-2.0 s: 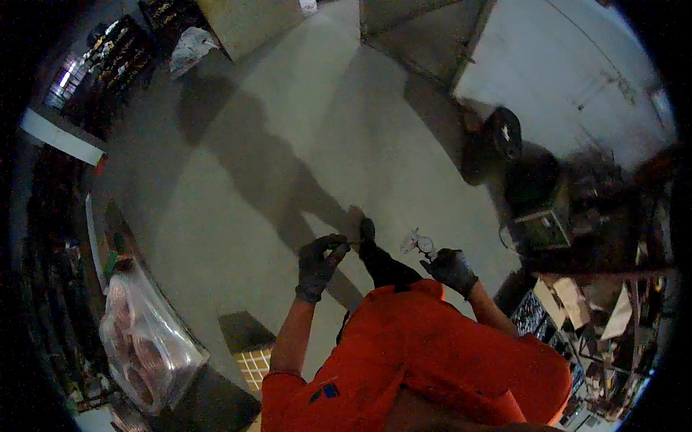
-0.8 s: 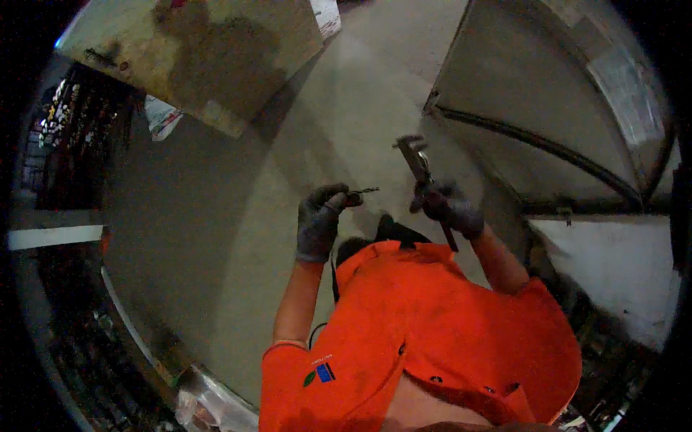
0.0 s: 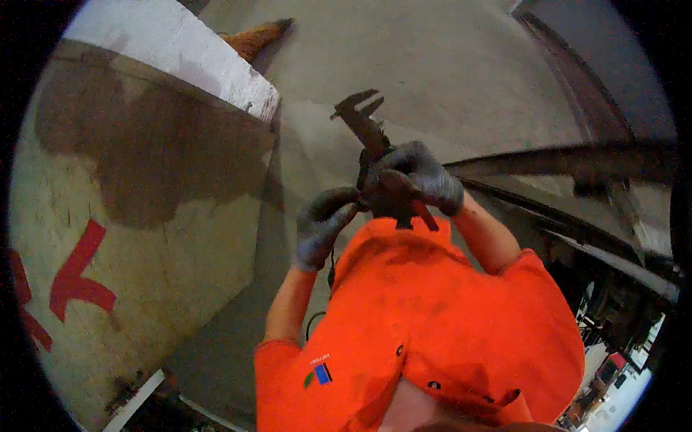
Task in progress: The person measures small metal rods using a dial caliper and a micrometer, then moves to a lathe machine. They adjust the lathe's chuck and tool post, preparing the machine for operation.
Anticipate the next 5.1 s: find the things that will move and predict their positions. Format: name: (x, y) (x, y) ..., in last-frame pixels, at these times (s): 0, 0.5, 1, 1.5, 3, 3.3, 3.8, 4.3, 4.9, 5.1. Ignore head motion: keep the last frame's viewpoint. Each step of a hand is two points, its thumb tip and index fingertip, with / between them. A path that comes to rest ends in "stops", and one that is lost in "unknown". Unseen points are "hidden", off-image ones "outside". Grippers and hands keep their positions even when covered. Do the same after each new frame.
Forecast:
steel dial caliper: (374, 140) outside outside outside hidden hidden hidden hidden hidden hidden
thin metal drill bit: (361, 199) outside outside outside hidden hidden hidden hidden hidden hidden
left hand: (354, 204)/(356, 190) (347, 1)/(350, 2) outside outside unknown
right hand: (375, 183)/(375, 187) outside outside outside unknown

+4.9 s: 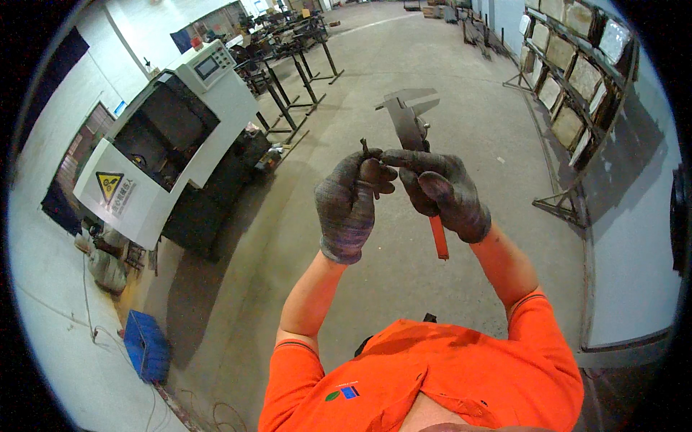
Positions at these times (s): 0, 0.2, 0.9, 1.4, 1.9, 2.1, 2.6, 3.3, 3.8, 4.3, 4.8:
steel dial caliper: (412, 138) (415, 131) (391, 92) (401, 60) (393, 42) (392, 38) (392, 24) (386, 12) (377, 9) (375, 5) (372, 3)
thin metal drill bit: (364, 148) (369, 143) (367, 97) (387, 58) (386, 46) (387, 43) (385, 27) (381, 16) (375, 10) (373, 7) (371, 5)
left hand: (372, 162)/(379, 155) (378, 155)/(380, 148) (371, 100)/(371, 97) (391, 60)/(390, 60) (382, 44)/(384, 46) (385, 41)/(387, 44) (376, 32)/(379, 34) (382, 15)/(383, 16) (375, 10)/(376, 11) (374, 7)/(373, 8) (370, 5)/(371, 6)
right hand: (413, 177)/(387, 161) (421, 168)/(392, 153) (395, 98)/(383, 110) (398, 69)/(393, 72) (390, 45)/(388, 48) (391, 40)/(390, 44) (391, 23)/(390, 29) (387, 11)/(385, 16) (378, 8)/(378, 11) (375, 5)/(375, 8) (372, 3)/(373, 5)

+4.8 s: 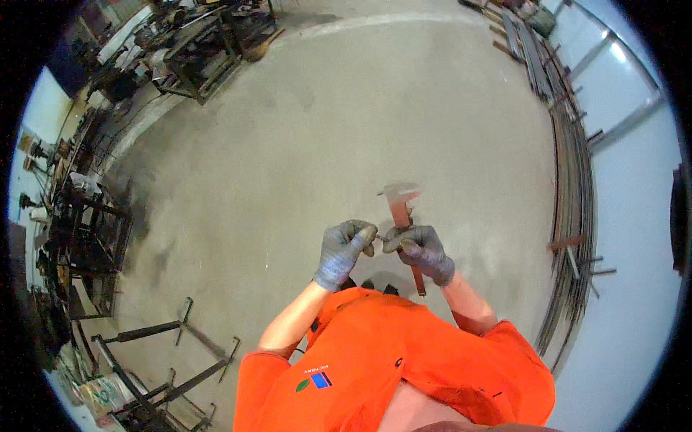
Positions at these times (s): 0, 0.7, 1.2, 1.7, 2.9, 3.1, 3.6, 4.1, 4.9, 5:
steel dial caliper: (402, 218) (407, 3) outside outside outside outside outside outside outside outside
thin metal drill bit: (379, 238) (402, 32) outside outside outside outside outside outside outside outside
left hand: (371, 229)/(373, 231) (381, 37)/(386, 43) outside/(375, 1) outside outside outside outside outside outside outside
right hand: (403, 245)/(391, 251) (418, 30)/(414, 41) outside outside outside outside outside outside outside outside

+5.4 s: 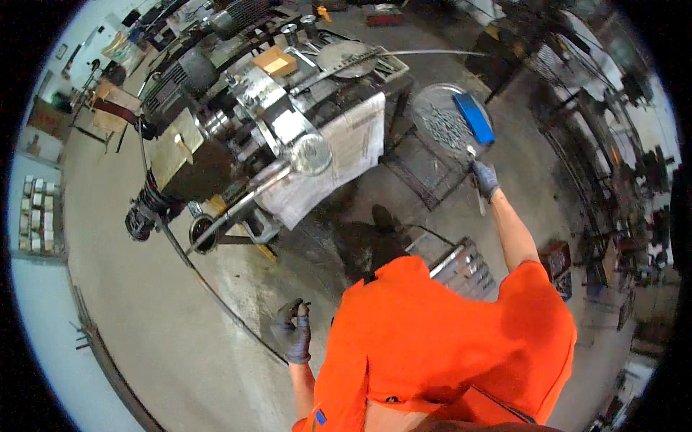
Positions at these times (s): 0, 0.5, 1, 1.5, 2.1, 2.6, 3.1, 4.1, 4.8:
steel dial caliper: (472, 157) (458, 111) (457, 115) (411, 51) hidden hidden hidden hidden hidden
thin metal drill bit: (304, 305) (341, 183) (328, 142) (314, 96) (279, 90) (279, 76) (271, 71) (266, 91) (261, 97)
left hand: (304, 306)/(300, 300) (334, 191)/(332, 192) (331, 157)/(329, 161) (312, 103)/(317, 111) (271, 103)/(278, 105) (268, 95)/(273, 100) (259, 104)/(244, 101) (262, 118)/(251, 107) (261, 116)/(251, 105)
right hand: (470, 162)/(470, 168) (454, 118)/(460, 124) (455, 124)/(465, 128) (343, 110)/(335, 107) (313, 94)/(308, 95) (309, 86)/(303, 83) (292, 78)/(292, 77) (281, 99)/(281, 95) (276, 108)/(275, 104)

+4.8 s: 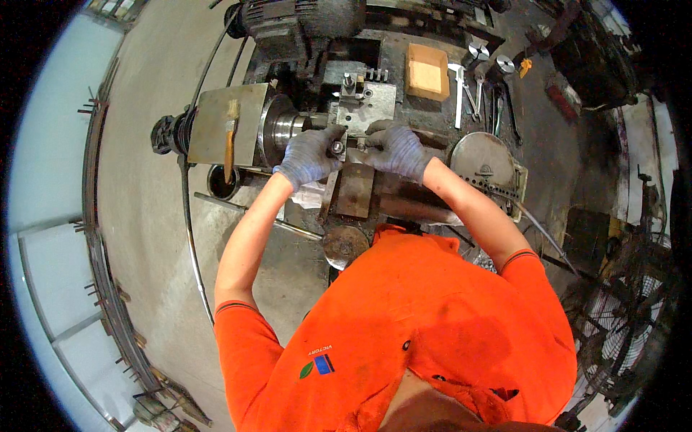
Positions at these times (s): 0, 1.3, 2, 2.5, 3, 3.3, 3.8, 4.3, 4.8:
left hand: (339, 158)/(343, 129) (319, 188)/(305, 171) (362, 153)/(340, 143) (362, 152)/(345, 142) (342, 160)/(333, 147) (341, 161)/(338, 147) (336, 165)/(334, 149) (308, 205)/(306, 190) (288, 193)/(285, 185)
right hand: (362, 160)/(370, 144) (465, 179)/(469, 170) (374, 161)/(371, 143) (371, 156)/(369, 144) (369, 149)/(370, 133) (346, 123)/(349, 112) (329, 99)/(341, 101) (460, 255)/(461, 253) (466, 286)/(471, 289)

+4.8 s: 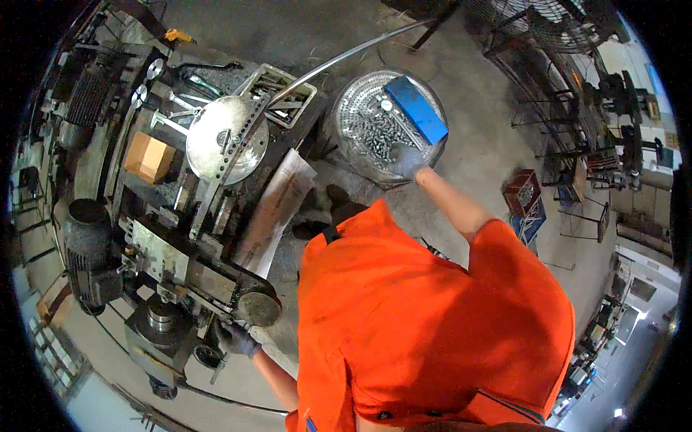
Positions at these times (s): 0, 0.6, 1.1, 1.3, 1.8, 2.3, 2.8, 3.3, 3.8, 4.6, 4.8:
long steel lathe chuck lever: (232, 401) (232, 401) (232, 401) (232, 401) (232, 401) (232, 401) (232, 401) (232, 401) (232, 401) (262, 410) (261, 409)
small shiny metal workpiece: hidden hidden hidden (262, 176) (200, 326) (199, 321) (202, 316) hidden hidden hidden hidden
left hand: (221, 322)/(216, 319) (221, 322)/(217, 320) (224, 319)/(222, 318) (222, 313)/(219, 312) (208, 322)/(208, 307) (197, 326)/(207, 306) (200, 321)/(207, 302) (197, 343)/(204, 328) (265, 415)/(267, 413) (276, 395)/(280, 396) (277, 394)/(279, 396)
right hand: (385, 167)/(394, 159) (375, 156)/(381, 147) (361, 144)/(361, 139) (288, 189)/(274, 177) (240, 336)/(214, 334) (243, 336)/(210, 332) (241, 333)/(216, 323) (228, 339)/(210, 334) (180, 291)/(173, 274) (181, 310)/(170, 282) (182, 311)/(169, 281)

